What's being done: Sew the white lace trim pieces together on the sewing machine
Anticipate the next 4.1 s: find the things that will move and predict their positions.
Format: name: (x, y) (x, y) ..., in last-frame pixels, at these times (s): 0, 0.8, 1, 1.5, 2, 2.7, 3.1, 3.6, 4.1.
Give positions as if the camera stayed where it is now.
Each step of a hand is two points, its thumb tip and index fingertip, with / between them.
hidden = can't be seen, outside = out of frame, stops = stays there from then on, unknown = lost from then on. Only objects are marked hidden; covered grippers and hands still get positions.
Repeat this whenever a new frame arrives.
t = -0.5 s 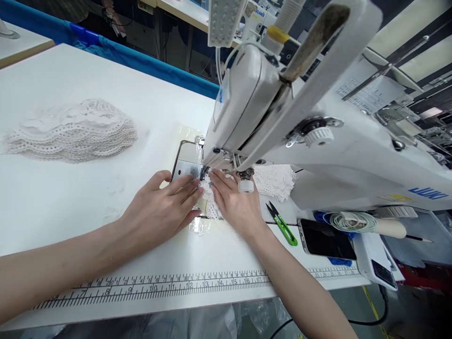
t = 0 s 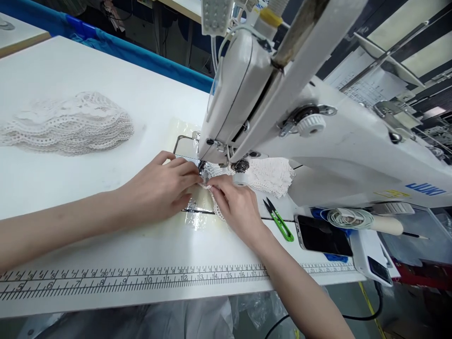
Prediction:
white lace trim piece: (211, 186) (203, 182) (203, 179) (205, 176) (204, 177) (203, 175) (201, 175) (210, 194) (197, 188)
left hand: (191, 186)/(201, 184) (190, 200)/(199, 190) (190, 201)/(198, 187) (191, 191)/(200, 182) (190, 191)/(195, 186) (191, 182)/(199, 180) (193, 181)/(197, 177) (200, 206)/(208, 190) (178, 178)/(182, 176)
right hand: (214, 185)/(206, 185) (206, 195)/(200, 196) (206, 194)/(200, 195) (206, 188)/(198, 185) (201, 194)/(198, 185) (202, 188)/(200, 179) (203, 186)/(201, 176) (219, 180)/(206, 167) (232, 186)/(212, 186)

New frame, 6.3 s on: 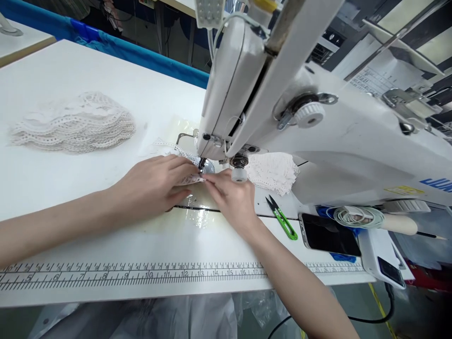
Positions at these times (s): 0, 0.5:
left hand: (189, 182)/(196, 173) (197, 175)/(195, 177)

